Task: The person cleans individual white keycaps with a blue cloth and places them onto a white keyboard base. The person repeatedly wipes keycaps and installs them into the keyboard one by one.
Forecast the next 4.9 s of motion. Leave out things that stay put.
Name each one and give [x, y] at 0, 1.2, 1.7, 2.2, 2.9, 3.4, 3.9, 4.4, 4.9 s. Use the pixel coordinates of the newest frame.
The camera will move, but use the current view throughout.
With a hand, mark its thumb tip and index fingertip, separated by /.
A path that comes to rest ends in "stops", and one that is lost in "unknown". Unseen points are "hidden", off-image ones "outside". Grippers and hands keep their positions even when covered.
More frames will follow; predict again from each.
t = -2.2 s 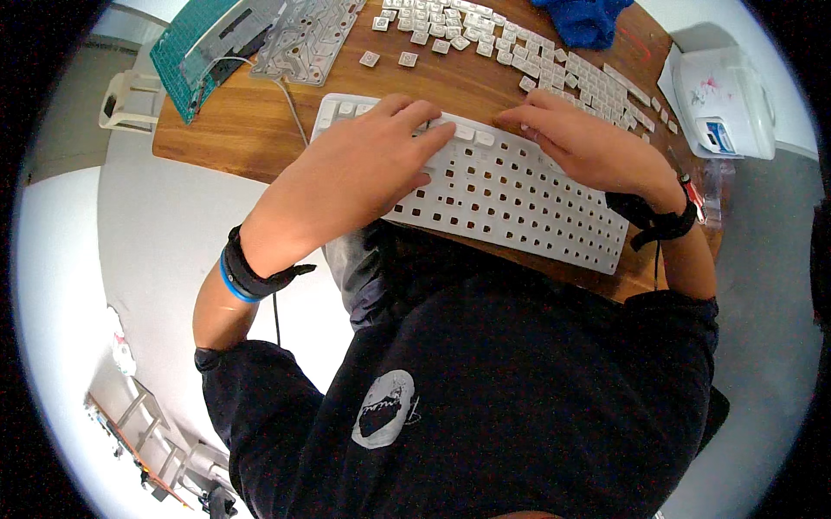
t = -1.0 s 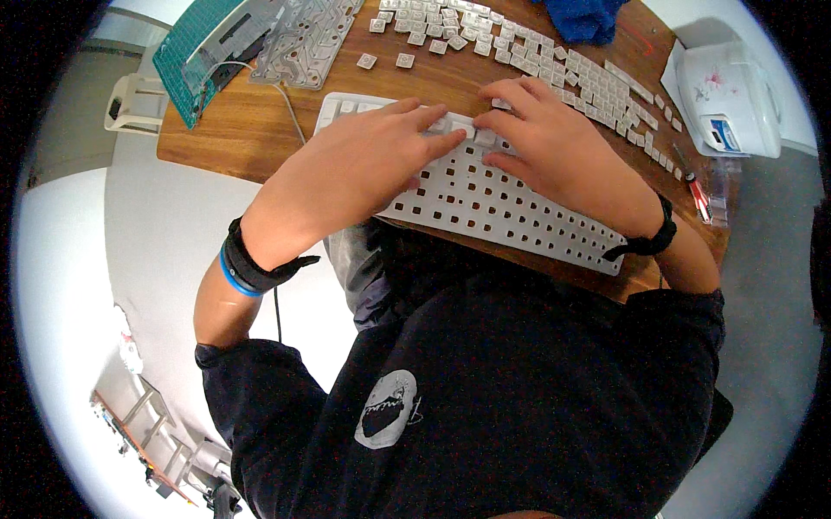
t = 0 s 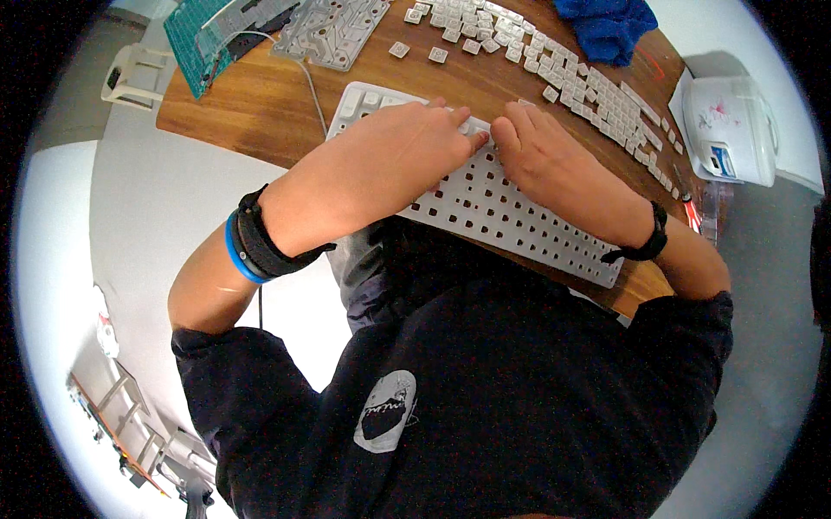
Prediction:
small white keycap: hidden [520, 145] [514, 139] [505, 142] [529, 117] [524, 122] stops
small white keycap: [525, 103] [525, 103] [525, 103] [525, 103] [525, 103] [525, 103] [525, 103] [534, 121] [544, 105]
right hand: [510, 154]/[506, 138] [521, 162]/[529, 140] [509, 155]/[525, 137] [508, 157]/[524, 144] [537, 125]/[527, 95] [530, 131]/[521, 105] [537, 132]/[525, 107] [539, 131]/[535, 111] [547, 115]/[531, 96]

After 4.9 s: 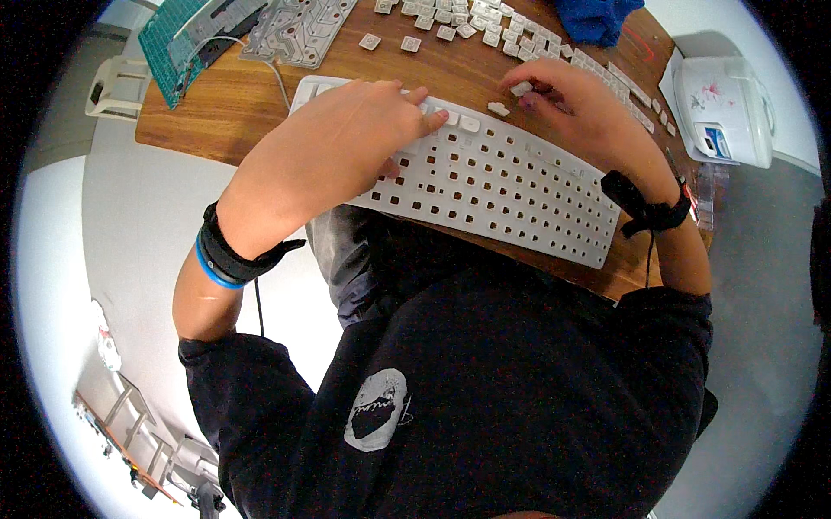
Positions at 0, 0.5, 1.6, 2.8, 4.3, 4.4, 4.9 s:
small white keycap: [521, 88] [523, 88] [518, 83] [517, 91] [528, 107] stops
right hand: [526, 99]/[508, 80] [523, 102]/[513, 77] [514, 98]/[501, 84] [521, 104]/[509, 75] [518, 113]/[512, 88] [513, 112]/[505, 89] [510, 117]/[512, 92]

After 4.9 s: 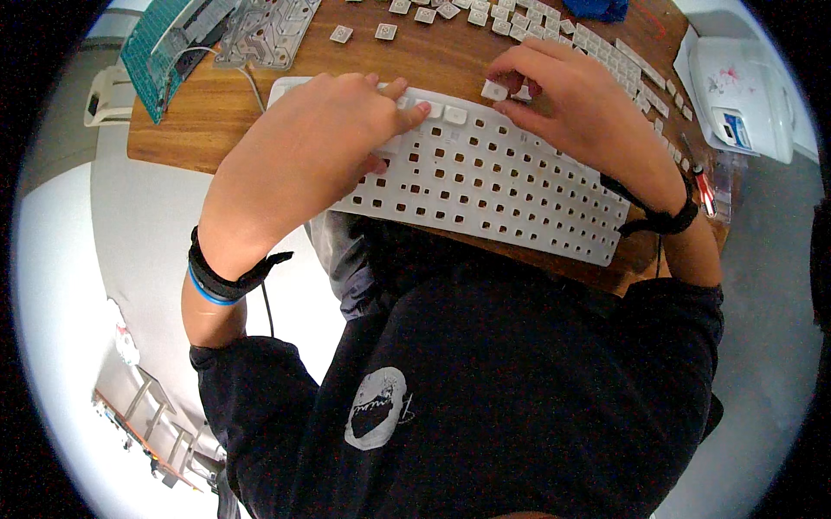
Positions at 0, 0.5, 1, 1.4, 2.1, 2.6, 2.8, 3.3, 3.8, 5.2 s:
small white keycap: [493, 90] [494, 95] [493, 111] [489, 118] [484, 122] [480, 121] [478, 120] [472, 117] stops
small white keycap: [522, 92] [522, 92] hidden hidden hidden hidden hidden hidden [519, 92] [504, 127]
right hand: [503, 104]/[504, 76] [501, 112]/[502, 80] [491, 135]/[513, 98] [491, 137]/[498, 102] [493, 134]/[491, 111] [490, 133]/[490, 113] [488, 131]/[491, 115] [497, 118]/[484, 91] [527, 104]/[521, 81] [516, 137]/[516, 117]

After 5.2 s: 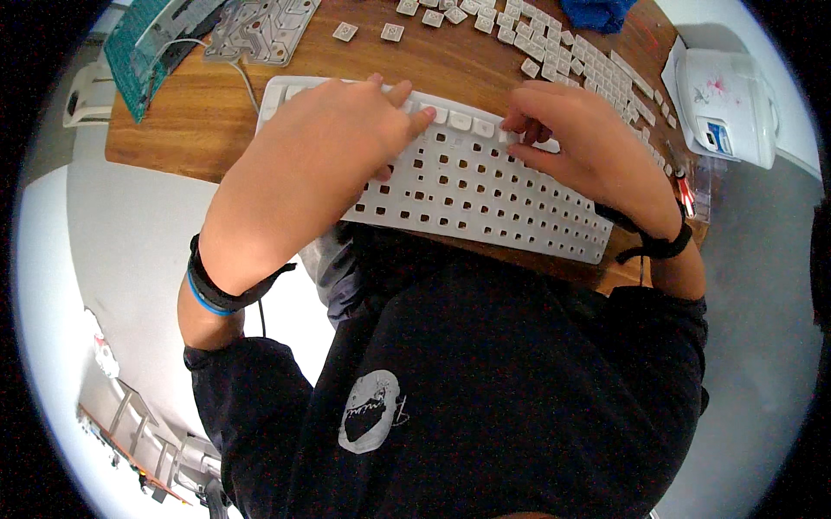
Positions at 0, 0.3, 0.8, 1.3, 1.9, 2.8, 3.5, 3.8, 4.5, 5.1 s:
long white key bar: [632, 74] [632, 74] [632, 74] [632, 74] [632, 74] [634, 67] outside outside outside outside
blue cloth: [596, 14] [596, 14] [596, 14] [596, 14] [596, 14] [596, 14] [596, 14] outside outside outside
left hand: [371, 156]/[425, 108] [367, 156]/[424, 112] [369, 160]/[427, 110] [372, 165]/[424, 112] [344, 167]/[403, 89] [401, 122]/[497, 43] outside outside outside outside
right hand: [516, 144]/[518, 125] [516, 143]/[520, 130] [519, 148]/[512, 138] [508, 152]/[506, 136] [635, 81]/[624, 55] [631, 70]/[610, 40] outside outside unknown

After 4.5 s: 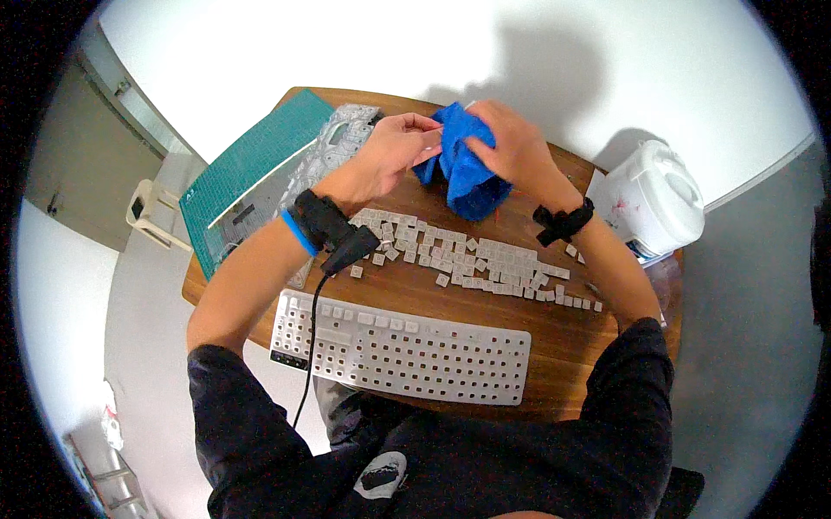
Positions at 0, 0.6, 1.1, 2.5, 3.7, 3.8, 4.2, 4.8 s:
long white key bar: [426, 134] [424, 133] hidden [430, 125] [430, 157] [439, 174] [448, 207] [458, 305]
blue cloth: [467, 160] [469, 165] [462, 168] [473, 160] [475, 180] [479, 220] stops
left hand: [446, 132]/[439, 131] [433, 132]/[422, 121] [432, 145]/[431, 131] [434, 121]/[425, 107] [439, 144]/[428, 138] [438, 151]/[424, 146] [447, 196]/[427, 197] [394, 336]/[407, 315]
right hand: [469, 139]/[469, 109] [479, 139]/[467, 119] [459, 141]/[444, 117] [473, 130]/[474, 114] [486, 151]/[481, 128] [473, 166]/[465, 129] [468, 220]/[465, 191] [482, 323]/[458, 300]

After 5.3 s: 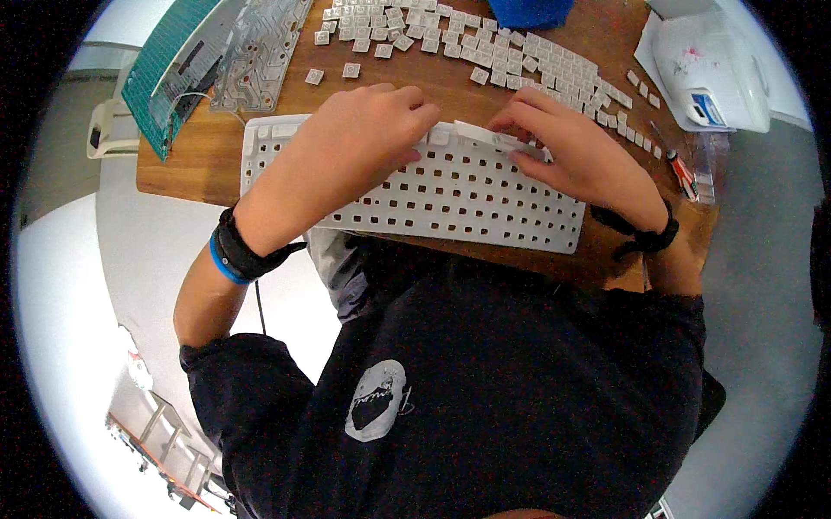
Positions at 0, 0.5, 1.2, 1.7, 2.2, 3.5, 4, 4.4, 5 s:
small white keycap: [632, 78] [632, 78] [632, 78] [632, 78] [632, 78] hidden hidden [640, 59] outside
left hand: [410, 154]/[419, 121] [413, 157]/[420, 121] [409, 156]/[427, 119] [410, 155]/[423, 122] [438, 149]/[447, 138] [435, 158]/[436, 139] [443, 145]/[448, 126] [523, 61]/[541, 35] outside
right hand: [517, 156]/[497, 128] [519, 157]/[505, 135] [515, 152]/[503, 133] [515, 166]/[504, 144] [510, 160]/[506, 144] [601, 89]/[598, 69] [629, 82]/[621, 61] [631, 71]/[630, 56] [562, 5]/outside

